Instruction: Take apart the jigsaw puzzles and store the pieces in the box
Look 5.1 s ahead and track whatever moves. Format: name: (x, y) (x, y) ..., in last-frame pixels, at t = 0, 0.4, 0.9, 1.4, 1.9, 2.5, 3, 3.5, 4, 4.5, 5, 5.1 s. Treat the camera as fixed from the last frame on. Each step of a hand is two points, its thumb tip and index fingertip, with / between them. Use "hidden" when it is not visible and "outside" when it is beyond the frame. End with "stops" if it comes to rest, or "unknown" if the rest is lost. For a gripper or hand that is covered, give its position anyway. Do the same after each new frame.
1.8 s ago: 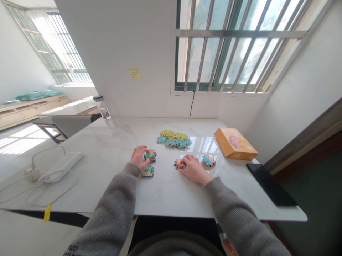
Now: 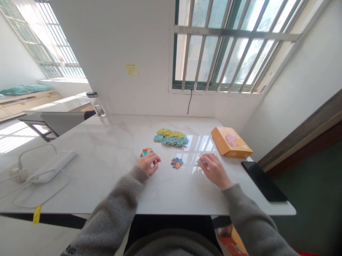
blue and orange puzzle piece: (176, 161) (176, 161) (172, 165) (177, 162) (205, 156) (205, 157) (205, 157) (205, 157) (205, 157) hidden hidden hidden
turquoise puzzle piece: hidden hidden hidden hidden (177, 162) (176, 162) (172, 167) (173, 164) (174, 166) (191, 155) (205, 156) (206, 156)
left hand: (156, 162)/(159, 163) (158, 164)/(161, 164) (166, 171)/(169, 165) (166, 168)/(168, 162) (163, 167)/(167, 165) (163, 167)/(167, 165) (167, 172)/(169, 165) (169, 171)/(168, 166) (169, 172)/(169, 169) (166, 170)/(169, 164) stops
right hand: (202, 163)/(198, 162) (176, 167)/(176, 161) (174, 171)/(170, 158) (182, 166)/(180, 158) (208, 160)/(207, 157) (179, 168)/(178, 162) (176, 172)/(170, 164) (178, 163)/(175, 155) (176, 167)/(174, 163) (194, 162)/(193, 156) (204, 163)/(205, 151) (203, 164)/(202, 149)

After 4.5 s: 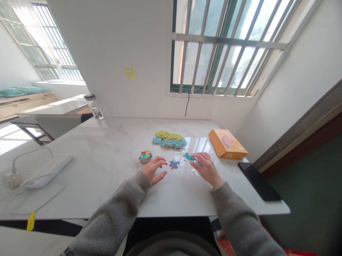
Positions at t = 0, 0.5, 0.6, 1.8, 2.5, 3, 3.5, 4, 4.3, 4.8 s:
turquoise puzzle piece: (189, 157) (202, 157) (203, 158) (203, 158) (203, 158) (203, 158) (203, 158) (203, 158) (203, 158) hidden
dark blue puzzle piece: (174, 164) (174, 164) (174, 164) (174, 164) (168, 167) (167, 170) (169, 169) (168, 164) (174, 162) (205, 157)
right hand: (192, 163)/(191, 158) (202, 164)/(202, 153) (201, 166)/(200, 150) (197, 164)/(193, 153) (176, 168)/(171, 161) (171, 172)/(170, 166) (172, 167)/(170, 164) (171, 170)/(170, 162) (176, 169)/(173, 162) (210, 161)/(207, 158)

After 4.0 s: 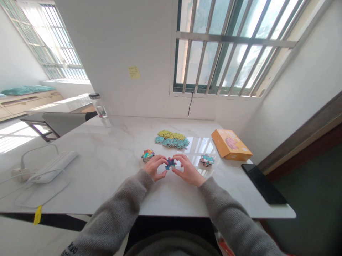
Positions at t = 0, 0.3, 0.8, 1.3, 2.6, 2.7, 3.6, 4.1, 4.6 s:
dark blue puzzle piece: (170, 164) (176, 162) (207, 157) hidden (207, 158) stops
right hand: (173, 169)/(172, 161) (178, 168)/(175, 162) (213, 161)/(210, 158) (202, 166)/(198, 164) (184, 174)/(179, 173) stops

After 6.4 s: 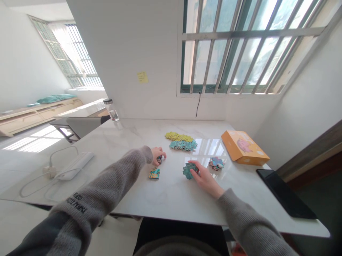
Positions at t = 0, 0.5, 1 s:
tall stack of colorful puzzle pieces: (160, 159) (158, 157) (152, 153)
left hand: (157, 166)/(164, 158) (155, 161)/(159, 160) (153, 158)/(159, 153)

